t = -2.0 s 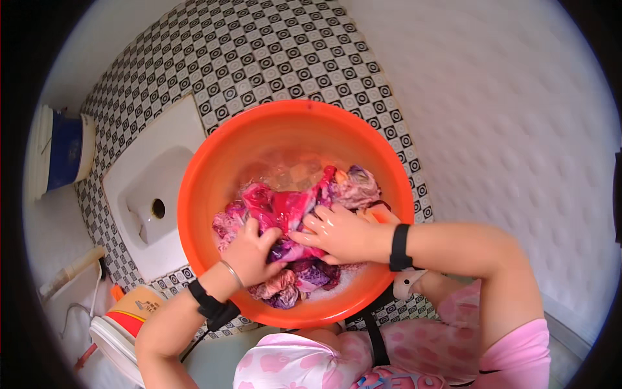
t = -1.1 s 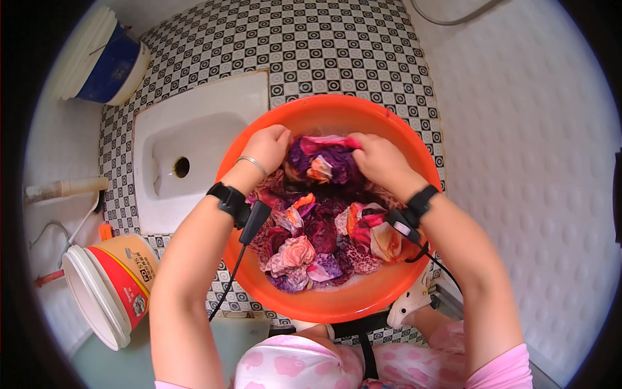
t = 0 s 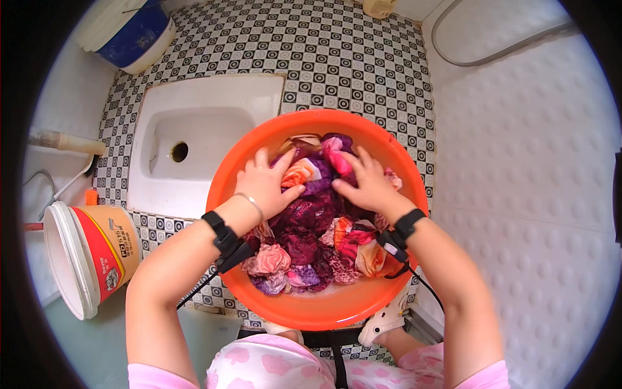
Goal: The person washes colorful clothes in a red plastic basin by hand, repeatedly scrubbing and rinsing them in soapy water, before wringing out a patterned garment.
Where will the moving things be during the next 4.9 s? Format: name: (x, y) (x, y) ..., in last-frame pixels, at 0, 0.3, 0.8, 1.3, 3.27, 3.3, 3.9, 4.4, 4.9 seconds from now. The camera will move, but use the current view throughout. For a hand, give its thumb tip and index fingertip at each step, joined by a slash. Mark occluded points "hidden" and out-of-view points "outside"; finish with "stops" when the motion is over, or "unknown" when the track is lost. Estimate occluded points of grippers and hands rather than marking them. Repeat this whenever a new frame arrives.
pink and purple floral garment: (316, 216) (313, 224) (313, 224) (318, 219) (317, 234) (318, 235) (317, 237) (326, 234) (324, 234)
left hand: (299, 191)/(288, 151) (300, 249)/(300, 211) (307, 217)/(293, 209) (273, 179)/(256, 179) (307, 264)/(312, 241) (308, 264)/(316, 238) (304, 227)/(306, 212) (324, 199)/(334, 167) (287, 189)/(292, 172)
right hand: (338, 186)/(344, 155) (328, 247)/(324, 220) (328, 211)/(329, 210) (369, 164)/(373, 164) (348, 255)/(333, 218) (343, 263)/(327, 227) (329, 214)/(321, 195) (362, 218)/(377, 192) (385, 248)/(388, 228)

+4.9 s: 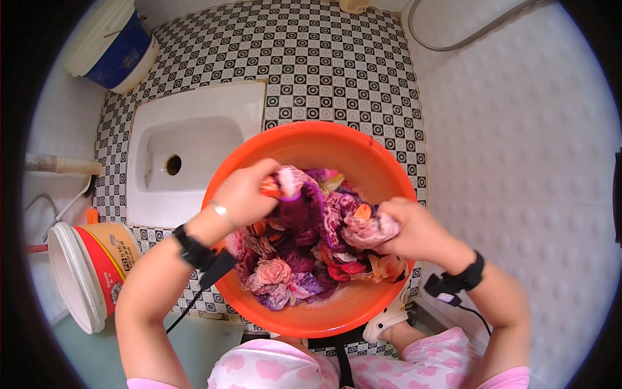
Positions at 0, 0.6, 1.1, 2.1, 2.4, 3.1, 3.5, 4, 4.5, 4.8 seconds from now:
pink and purple floral garment: (313, 233) (293, 229) (304, 235) (306, 232) (306, 230) (302, 227) (302, 225) (308, 227) (302, 238) (300, 235)
left hand: (274, 192)/(278, 174) (223, 219)/(216, 185) (281, 226)/(282, 205) (291, 241)/(298, 192) (293, 244)/(299, 198) (278, 240)/(281, 215) (277, 275)/(293, 238) (297, 206)/(297, 180) (286, 276)/(263, 223) (299, 281)/(279, 229)
right hand: (376, 243)/(379, 222) (344, 238)/(351, 199) (389, 294)/(379, 286) (345, 233)/(346, 211) (360, 216)/(363, 217) (376, 211)/(366, 199) (314, 274)/(314, 240) (322, 247)/(320, 214) (334, 258)/(327, 213) (323, 252)/(320, 241)

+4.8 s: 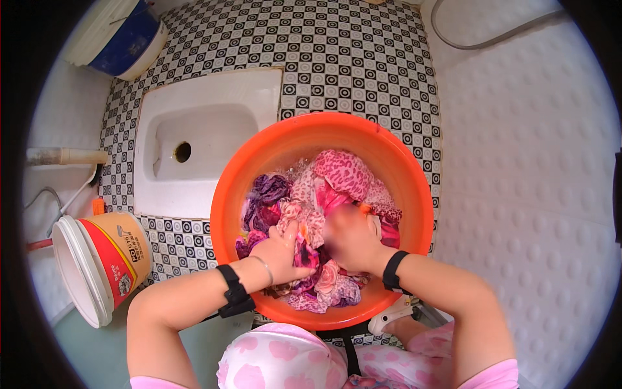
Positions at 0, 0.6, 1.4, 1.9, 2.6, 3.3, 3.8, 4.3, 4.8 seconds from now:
pink and purple floral garment: (313, 229) (315, 218) (315, 250) (319, 242) (320, 247) (328, 209) (329, 205) (331, 203) (330, 215)
left hand: (310, 275)/(291, 222) (281, 176)/(255, 153) (295, 292)/(302, 253) (298, 260)/(298, 210) (300, 223)/(295, 208) (317, 248)/(308, 234) (324, 249)/(321, 211) (327, 223)/(314, 200) (298, 244)/(292, 218)
right hand: (335, 246)/(332, 235) (353, 149)/(359, 137) (335, 266)/(325, 248) (337, 214)/(322, 191) (339, 222)/(333, 201) (371, 261)/(369, 226) (350, 255)/(342, 213) (344, 226)/(346, 198) (381, 219)/(364, 190)

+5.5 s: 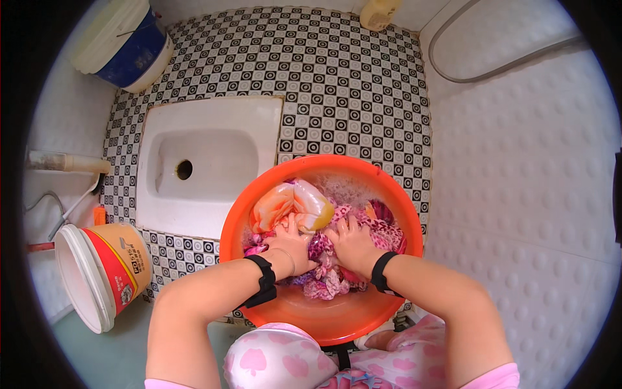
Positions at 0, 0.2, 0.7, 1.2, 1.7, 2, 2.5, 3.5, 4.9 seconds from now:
pink and purple floral garment: (321, 236) (320, 238) (319, 243) (330, 254) (320, 244) (324, 240) (324, 252) (329, 253) (337, 260)
left hand: (316, 265)/(311, 229) (316, 252)/(305, 218) (296, 219)/(289, 192) (324, 261)/(318, 220) (309, 281)/(332, 256) (310, 265)/(331, 239) (311, 219)/(312, 186) (259, 277)/(259, 258) (293, 201)/(297, 190)
right hand: (336, 255)/(328, 230) (335, 243)/(326, 218) (374, 227)/(379, 219) (352, 283)/(354, 272) (343, 292)/(343, 268) (344, 277)/(344, 251) (351, 227)/(359, 213) (407, 257)/(402, 234) (412, 201)/(418, 213)

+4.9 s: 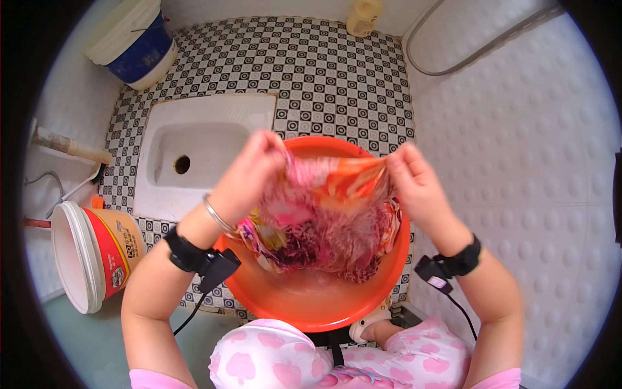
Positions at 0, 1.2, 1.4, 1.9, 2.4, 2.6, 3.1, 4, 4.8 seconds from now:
pink and purple floral garment: (323, 216) (308, 220) (315, 231) (311, 223) (309, 219) (309, 214) (306, 220) (316, 225) (316, 229)
left hand: (283, 160)/(287, 153) (308, 180)/(323, 185) (329, 186)/(336, 179) (289, 216)/(285, 199) (281, 202)/(287, 178) (282, 177)/(296, 175) (287, 180)/(310, 179) (307, 231)/(294, 191) (300, 253)/(307, 217)
right hand: (390, 157)/(397, 170) (306, 212)/(317, 209) (329, 207)/(336, 190) (385, 170)/(389, 168) (356, 187)/(350, 178) (290, 229)/(284, 216) (330, 191)/(329, 189) (376, 204)/(363, 184) (342, 226)/(327, 219)

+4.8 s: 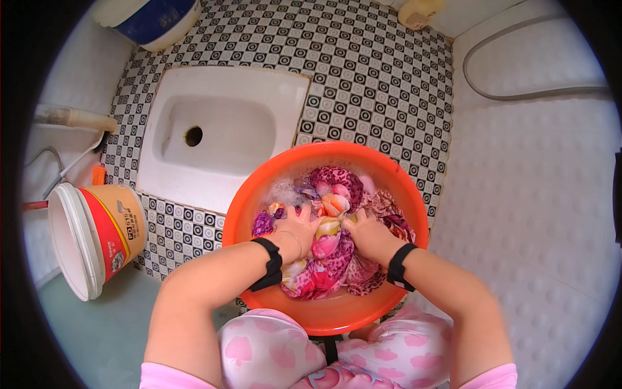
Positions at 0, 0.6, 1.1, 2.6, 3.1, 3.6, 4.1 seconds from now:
pink and purple floral garment: (330, 233) (338, 234) (328, 264) (336, 266) (327, 267) (319, 258) (313, 275)
left hand: (310, 256)/(322, 219) (342, 183)/(320, 188) (338, 307)/(320, 297) (308, 299)/(301, 284) (318, 307)/(315, 297) (314, 294)/(303, 274) (288, 252)/(258, 240)
right hand: (357, 235)/(343, 224) (348, 191)/(352, 176) (350, 316)/(352, 299) (364, 303)/(352, 287) (340, 316)/(340, 296) (322, 290)/(327, 266) (294, 245)/(306, 226)

